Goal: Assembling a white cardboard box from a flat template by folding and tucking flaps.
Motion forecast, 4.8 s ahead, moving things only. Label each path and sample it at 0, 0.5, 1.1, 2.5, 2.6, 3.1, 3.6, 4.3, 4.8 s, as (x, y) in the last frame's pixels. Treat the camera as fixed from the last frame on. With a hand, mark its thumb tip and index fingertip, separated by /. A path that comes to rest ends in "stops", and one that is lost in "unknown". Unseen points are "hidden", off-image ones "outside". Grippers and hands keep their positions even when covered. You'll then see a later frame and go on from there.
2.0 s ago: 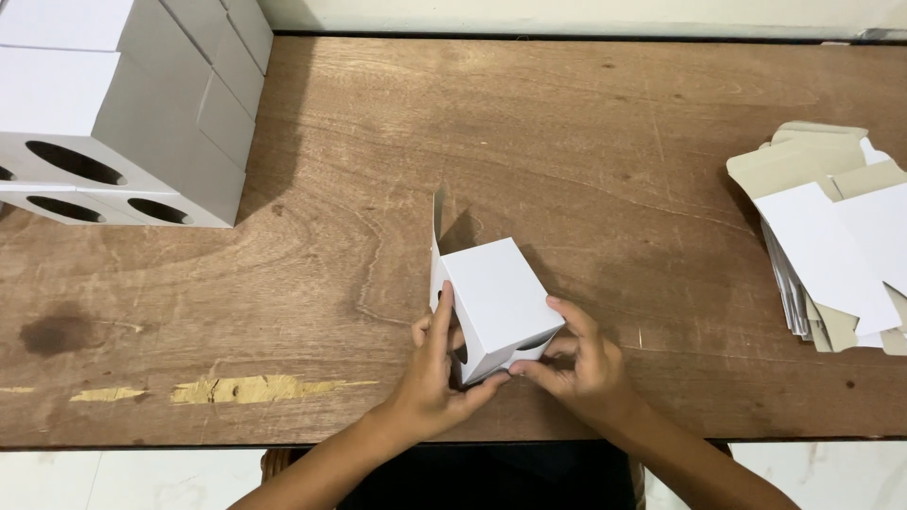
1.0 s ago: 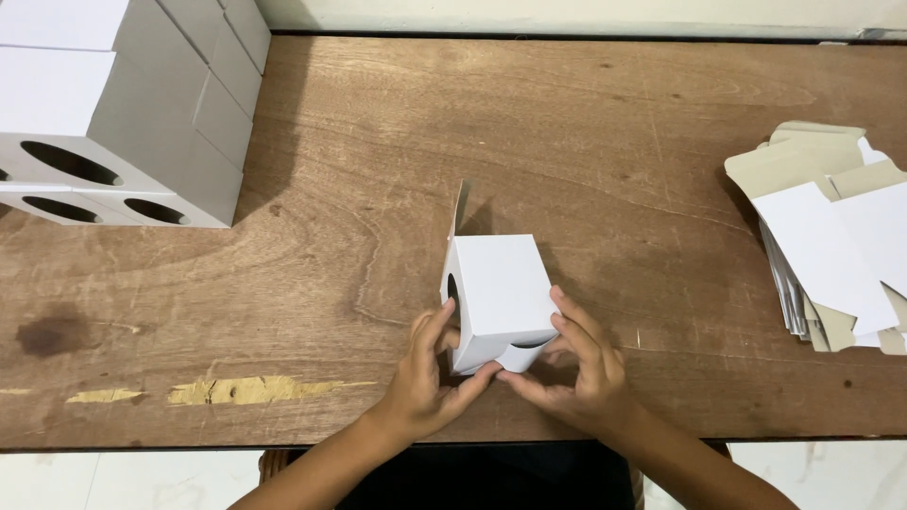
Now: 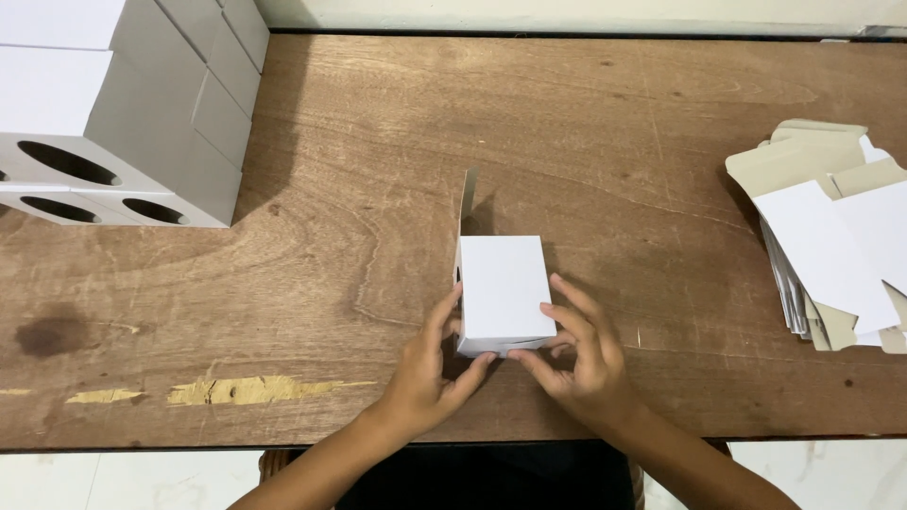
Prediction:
white cardboard box with oval window: (505, 295) (520, 328) (530, 319) (522, 308) (523, 307) (518, 311) (515, 312) stops
left hand: (491, 359)/(458, 286) (484, 371)/(469, 317) (479, 385)/(451, 353) (486, 348)/(485, 363) (491, 347)/(486, 363) (499, 356)/(488, 363) (493, 355)/(480, 372) (488, 358)/(485, 376) (498, 363)/(482, 374)
right hand: (510, 354)/(548, 304) (589, 369)/(558, 270) (503, 372)/(569, 303) (520, 362)/(523, 355) (520, 358)/(526, 358) (516, 365)/(527, 369) (513, 366)/(529, 367) (510, 380)/(517, 370) (512, 375)/(533, 377)

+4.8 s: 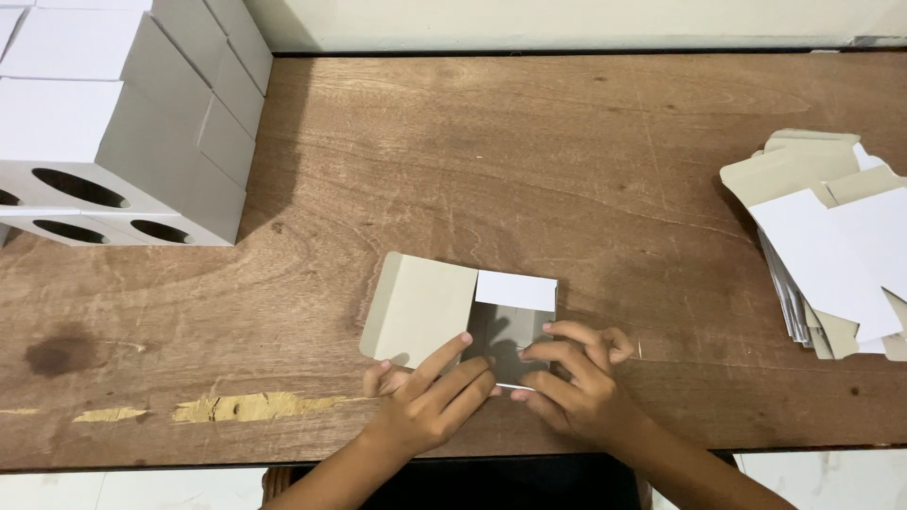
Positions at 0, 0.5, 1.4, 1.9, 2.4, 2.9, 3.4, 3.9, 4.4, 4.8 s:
white cardboard box with oval window: (512, 330) (512, 324) (515, 328) (514, 327) (519, 332) (516, 325) (520, 330) (518, 346) (505, 364) (490, 333)
left hand: (497, 375)/(482, 387) (495, 376)/(467, 375) (502, 378)/(470, 384) (507, 384)/(478, 373) (495, 374)/(494, 387) (487, 373)/(480, 367) (489, 366)/(475, 382) (475, 365)/(476, 381) (490, 368)/(494, 384) (389, 352)/(423, 298)
right hand: (512, 387)/(533, 389) (518, 381)/(542, 387) (514, 393)/(524, 376) (517, 387)/(537, 387) (507, 386)/(524, 387) (516, 386)/(531, 384) (517, 400)/(522, 378) (555, 376)/(549, 317) (546, 396)/(525, 347) (558, 367)/(535, 341)

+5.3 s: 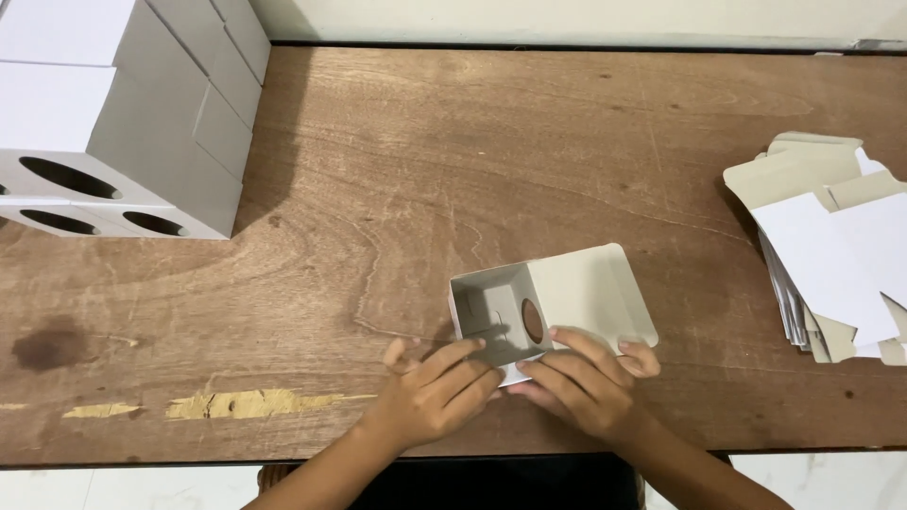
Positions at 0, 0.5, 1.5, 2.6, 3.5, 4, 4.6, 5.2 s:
white cardboard box with oval window: (500, 323) (502, 323) (496, 331) (492, 326) (495, 325) (494, 324) (492, 342) (506, 369)
left hand: (504, 382)/(496, 380) (498, 378)/(485, 388) (511, 401)/(483, 386) (501, 395)/(484, 382) (499, 384)/(477, 385) (504, 387)/(479, 384) (455, 384)/(452, 320) (452, 366)/(463, 347)
right hand: (512, 378)/(527, 368) (519, 375)/(528, 377) (509, 390)/(522, 384) (515, 382)/(522, 375) (525, 378)/(531, 373) (511, 376)/(521, 373) (510, 391)/(513, 391) (523, 442)/(506, 379)

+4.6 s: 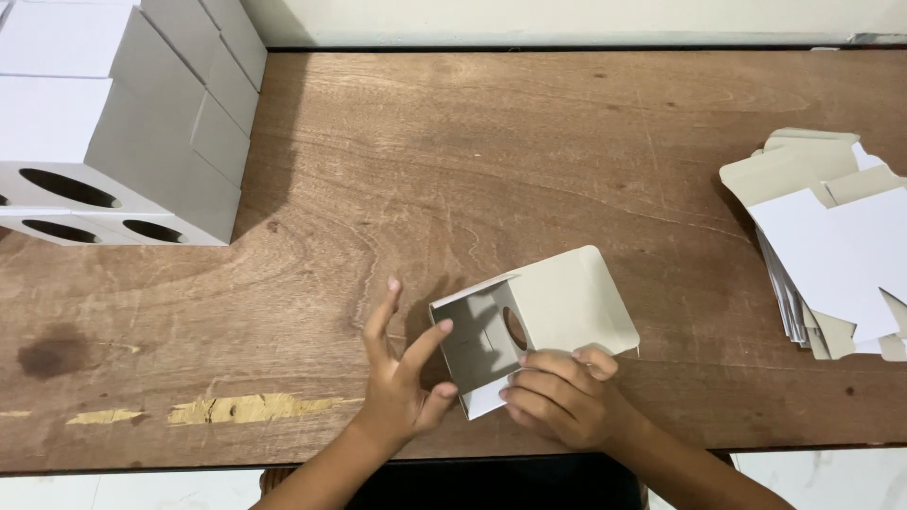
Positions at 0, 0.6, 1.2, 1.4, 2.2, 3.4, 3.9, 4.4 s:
white cardboard box with oval window: (488, 344) (502, 371) (507, 349) stops
left hand: (451, 387)/(448, 323) (448, 368)/(459, 350) (462, 366)/(435, 294) (465, 374)/(436, 294) (483, 388)/(482, 343) (498, 362)/(497, 357) (508, 369)/(510, 371) (500, 357)/(508, 359)
right hand: (506, 393)/(509, 393) (519, 443)/(502, 380) (561, 375)/(540, 333) (552, 355)/(546, 315) (565, 395)/(548, 320) (523, 357)/(527, 356) (523, 357)/(532, 361) (523, 368)/(549, 342)

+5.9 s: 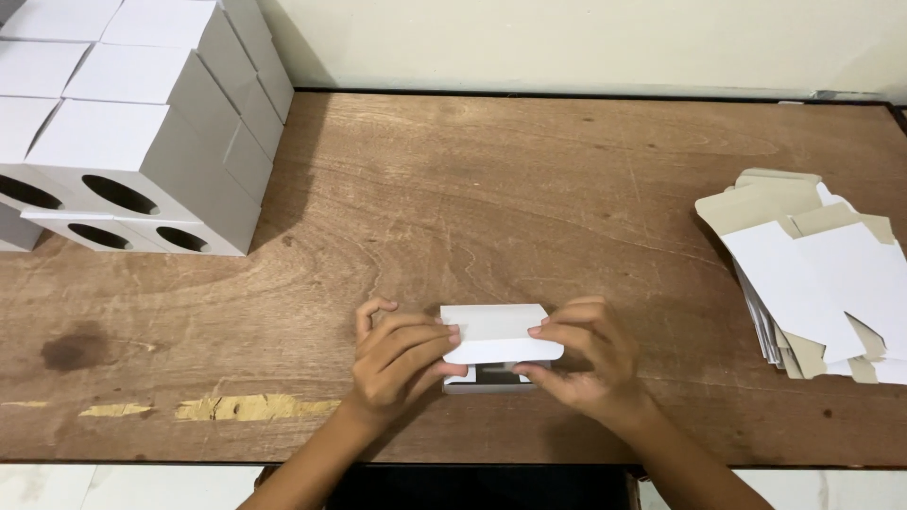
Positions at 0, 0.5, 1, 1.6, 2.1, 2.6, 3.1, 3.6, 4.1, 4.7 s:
white cardboard box with oval window: (496, 347) (494, 347) (494, 349) (496, 339) (492, 329) (489, 316) (490, 308) (485, 301) stops
left hand: (468, 368)/(456, 341) (466, 368)/(477, 356) (453, 345)/(450, 313) (457, 356)/(453, 323) (455, 345)/(457, 337) (452, 344)/(456, 328) (450, 339)/(449, 323) (442, 333)/(452, 322) (443, 332)/(449, 325) (450, 335)/(452, 326)
right hand: (510, 369)/(537, 332) (531, 368)/(525, 339) (526, 347)/(516, 305) (534, 340)/(513, 310) (529, 337)/(524, 321) (531, 330)/(527, 315) (526, 329)/(523, 311) (527, 322)/(521, 305) (524, 326)/(518, 316) (526, 331)/(519, 324)

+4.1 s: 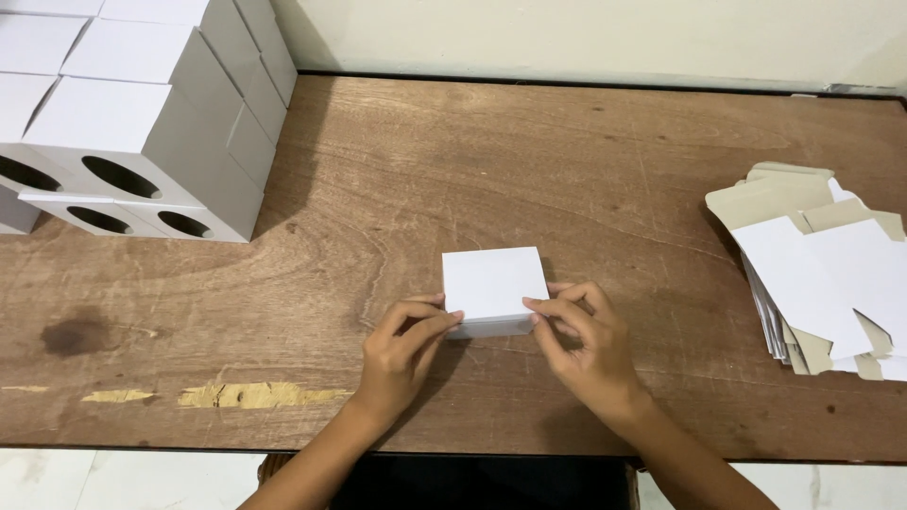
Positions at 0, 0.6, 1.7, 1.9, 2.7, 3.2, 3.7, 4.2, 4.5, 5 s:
white cardboard box with oval window: (495, 290) (493, 292) (490, 294) (491, 297) (466, 312) (445, 279) (342, 93) (292, 63) (294, 59) (300, 63)
left hand: (451, 321)/(457, 314) (458, 324)/(460, 316) (440, 315)/(466, 305) (469, 346)/(477, 330) (404, 302)/(400, 277) (426, 281)/(399, 241) (292, 99)/(298, 97) (317, 137)/(290, 113) (334, 133)/(311, 107) (328, 131)/(306, 109)
right hand: (533, 317)/(527, 306) (534, 321)/(527, 314) (514, 344)/(523, 275) (501, 362)/(528, 273) (485, 358)/(511, 281) (461, 324)/(480, 256) (353, 126)/(365, 52) (311, 93)/(312, 21) (309, 86)/(318, 19) (311, 88)/(322, 17)

